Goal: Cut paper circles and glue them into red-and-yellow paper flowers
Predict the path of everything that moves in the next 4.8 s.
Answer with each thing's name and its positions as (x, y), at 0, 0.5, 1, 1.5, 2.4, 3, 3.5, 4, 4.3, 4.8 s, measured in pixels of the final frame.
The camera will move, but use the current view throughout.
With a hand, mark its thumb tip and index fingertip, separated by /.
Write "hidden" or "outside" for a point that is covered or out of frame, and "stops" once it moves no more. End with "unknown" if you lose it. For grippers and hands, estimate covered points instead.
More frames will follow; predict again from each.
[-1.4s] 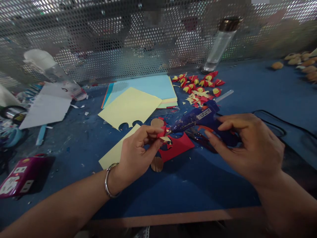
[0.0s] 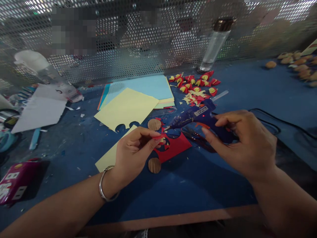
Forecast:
blue hot glue gun: (201, 116) (213, 112) (210, 116) stops
red-and-yellow paper petal: (160, 139) (166, 148) (169, 151) (172, 154) (175, 157) (174, 157) (175, 156) (174, 153) (175, 152) (176, 151)
left hand: (160, 139)/(159, 138) (171, 147)/(163, 146) (177, 151)/(165, 149) (180, 159)/(169, 151) (180, 177)/(175, 158) (175, 162)/(172, 158) (177, 160)/(171, 160) (173, 160)/(169, 156) (177, 156)/(173, 153) (178, 152)/(172, 145)
right hand: (206, 128)/(216, 126) (212, 118)/(229, 116) (188, 140)/(189, 135) (181, 157)/(174, 160) (182, 158)/(181, 160) (179, 158)/(178, 158) (180, 160)/(182, 164) (182, 154)/(181, 159) (182, 156)/(181, 161) (184, 154)/(183, 160)

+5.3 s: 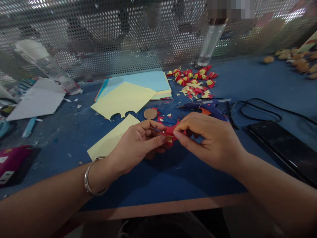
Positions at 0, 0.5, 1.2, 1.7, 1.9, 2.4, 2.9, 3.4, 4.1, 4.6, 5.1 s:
red-and-yellow paper petal: (169, 135) (168, 135) (165, 135) (165, 138) (165, 137) (167, 137) (168, 137) (168, 136) (170, 138) (170, 139) (159, 132)
left hand: (173, 135)/(165, 132) (171, 137)/(166, 131) (157, 137)/(163, 125) (157, 142)/(171, 133) (157, 142)/(171, 132) (157, 141)/(168, 127) (157, 141)/(171, 131) (158, 142)/(170, 129) (168, 143)/(171, 125) (163, 148)/(174, 140) (162, 140)/(163, 126)
right hand: (178, 132)/(178, 139) (177, 133)/(176, 140) (170, 141)/(172, 143) (170, 143)/(174, 146) (170, 143)/(175, 145) (172, 142)/(173, 145) (176, 142)/(175, 147) (176, 142)/(177, 148) (175, 140)/(176, 147) (178, 135)/(180, 142) (204, 114)/(215, 111)

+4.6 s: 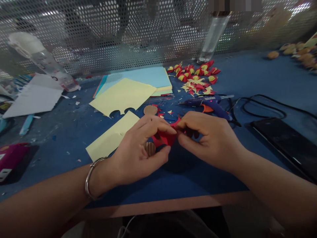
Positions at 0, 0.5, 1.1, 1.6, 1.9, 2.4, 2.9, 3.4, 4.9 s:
blue hot glue gun: (210, 104) (207, 102) (210, 96) (203, 91) (199, 95) (198, 97) (197, 95) (197, 95) (205, 92)
red-and-yellow paper petal: (171, 136) (160, 129) (159, 125) (154, 119) (156, 121) (157, 123) (157, 123) (156, 122) (154, 122)
left hand: (164, 145)/(175, 136) (163, 137)/(164, 123) (162, 133)/(162, 118) (161, 126)/(157, 110) (161, 128)/(159, 111) (163, 128)/(161, 112) (163, 128)/(160, 112) (162, 128)/(160, 112) (163, 121)/(157, 115)
right hand: (180, 132)/(181, 139) (206, 111)/(217, 107) (208, 107)/(222, 96) (204, 112)/(215, 93) (200, 116)/(207, 98) (200, 116)/(205, 100) (202, 114)/(204, 100) (204, 113)/(204, 102) (208, 108)/(216, 96)

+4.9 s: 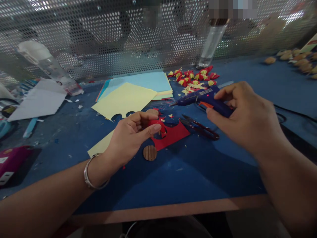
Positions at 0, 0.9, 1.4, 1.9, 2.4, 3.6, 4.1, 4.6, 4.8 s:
blue hot glue gun: (206, 97) (208, 108) stops
red-and-yellow paper petal: (156, 126) (167, 133) (168, 133) (168, 133) (169, 133) (174, 142) stops
narrow yellow paper sheet: (103, 145) (103, 145) (103, 145) (103, 145) (103, 145) (103, 145) (103, 145) (103, 145) (117, 134)
left hand: (164, 125)/(158, 119) (168, 128)/(158, 133) (167, 135)/(165, 133) (172, 136)/(164, 124) (170, 134)/(164, 127) (160, 151)/(172, 155) (171, 160)/(178, 164) (126, 119)/(123, 114) (130, 122)/(125, 120)
right hand: (209, 112)/(216, 101) (170, 139)/(177, 139) (177, 134)/(180, 141) (175, 134)/(176, 141) (177, 132)/(177, 140) (186, 136)/(192, 147) (195, 135)/(192, 135) (203, 133)/(206, 131) (200, 134)/(202, 136)

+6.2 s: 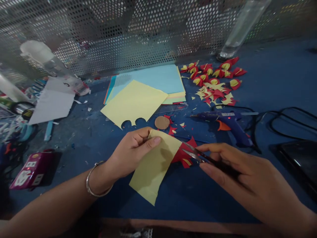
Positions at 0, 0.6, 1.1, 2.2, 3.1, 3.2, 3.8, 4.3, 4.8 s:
black thread snips: (199, 157) (198, 158) (197, 157) (195, 158) (193, 160) (193, 160) (192, 162) stops
narrow yellow paper sheet: (155, 167) (158, 173) (158, 176) (159, 182) (159, 185) (159, 185) (160, 187) stops
left hand: (165, 138)/(159, 147) (171, 143)/(165, 152) (171, 144)/(168, 152) (178, 152)/(173, 159) (181, 159)/(176, 164) (182, 158)/(176, 164) (182, 162)/(174, 168) (187, 165)/(176, 171) (187, 166)/(179, 176)
right hand: (203, 163)/(197, 153) (202, 164)/(193, 155) (202, 165)/(193, 155) (198, 164)/(192, 156) (198, 166)/(190, 158) (198, 166)/(190, 159) (197, 167)/(188, 160) (195, 168)/(187, 162) (196, 170)/(187, 163)

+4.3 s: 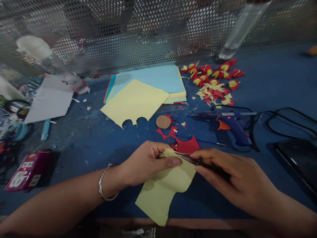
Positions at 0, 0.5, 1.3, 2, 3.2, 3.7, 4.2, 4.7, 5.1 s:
black thread snips: (195, 161) (194, 162) (195, 162) (194, 163) (209, 141) (207, 143) (208, 142) (210, 140) (214, 144)
narrow yellow paper sheet: (163, 185) (164, 186) (166, 185) (171, 192) (128, 166) (125, 180) stops
left hand: (191, 163)/(179, 170) (191, 164)/(182, 174) (186, 159)/(179, 170) (189, 164)/(184, 175) (149, 145)/(141, 152) (178, 142)/(180, 140) (185, 139)/(185, 141) (185, 142)/(186, 141) (184, 142)/(186, 143)
right hand: (198, 166)/(190, 160) (198, 168)/(189, 161) (199, 167)/(191, 161) (198, 167)/(189, 162) (210, 147)/(206, 139) (208, 145)/(210, 142) (208, 145)/(214, 145) (211, 145)/(217, 143) (215, 152)/(217, 150)

